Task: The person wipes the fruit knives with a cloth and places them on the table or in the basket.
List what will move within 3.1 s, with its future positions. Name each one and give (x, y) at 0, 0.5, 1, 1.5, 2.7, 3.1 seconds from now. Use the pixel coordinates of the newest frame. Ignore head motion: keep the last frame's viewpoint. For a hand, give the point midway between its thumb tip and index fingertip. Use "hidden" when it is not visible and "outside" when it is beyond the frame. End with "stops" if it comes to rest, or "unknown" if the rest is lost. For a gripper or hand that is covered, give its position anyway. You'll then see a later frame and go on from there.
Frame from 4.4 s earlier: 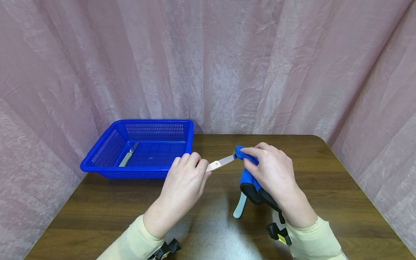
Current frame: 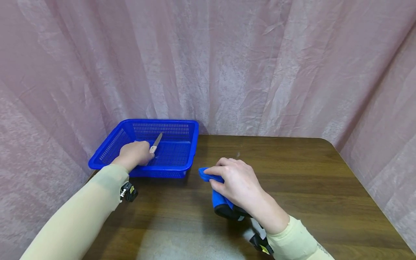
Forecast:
pale pink-handled fruit knife: (153, 148) (153, 152) (155, 154) (156, 156) (157, 158) hidden

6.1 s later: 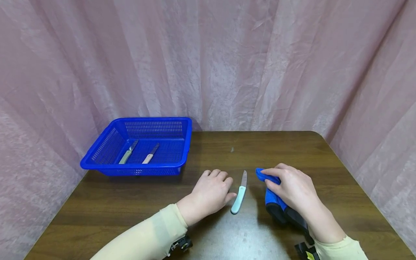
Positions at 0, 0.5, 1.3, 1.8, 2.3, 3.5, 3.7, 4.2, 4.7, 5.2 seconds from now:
mint-handled fruit knife: (241, 191) (242, 190) (243, 190) (242, 193) (239, 192) (226, 177) stops
blue cloth with black trim: (274, 198) (274, 197) (275, 198) (274, 198) (274, 198) (261, 189) (258, 188) (251, 187) (247, 185) (246, 187)
left hand: (230, 189) (235, 196) (235, 199) (228, 198) (225, 195) (210, 182) stops
right hand: (261, 175) (262, 175) (262, 176) (262, 177) (262, 177) (248, 167) (244, 166) (237, 164) (233, 163) (233, 164)

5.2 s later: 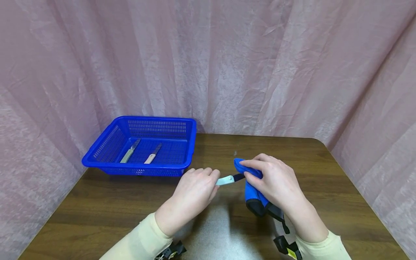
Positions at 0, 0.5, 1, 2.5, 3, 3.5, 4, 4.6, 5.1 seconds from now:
mint-handled fruit knife: (229, 180) (230, 177) (229, 174) (231, 172) stops

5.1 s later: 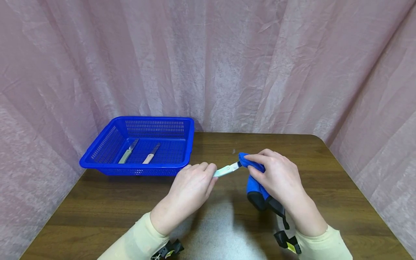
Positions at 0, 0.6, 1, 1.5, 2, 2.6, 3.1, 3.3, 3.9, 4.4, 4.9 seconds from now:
blue cloth with black trim: (256, 185) (259, 183) (254, 187) (250, 192) (256, 187) (261, 183) (263, 181) (264, 180) (254, 190) (251, 193) (255, 186)
right hand: (245, 162) (249, 159) (242, 164) (237, 168) (244, 163) (250, 159) (255, 158) (257, 157) (240, 166) (237, 168) (244, 164)

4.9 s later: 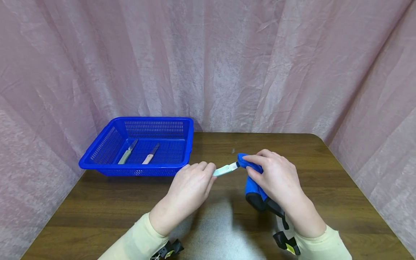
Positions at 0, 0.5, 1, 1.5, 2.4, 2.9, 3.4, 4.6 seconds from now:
left hand: (211, 175) (211, 175) (211, 176) (209, 174) (206, 169) (202, 168) (207, 168) (209, 168)
right hand: (243, 163) (251, 159) (250, 158) (255, 157) (257, 156) (251, 159) (243, 161) (244, 163)

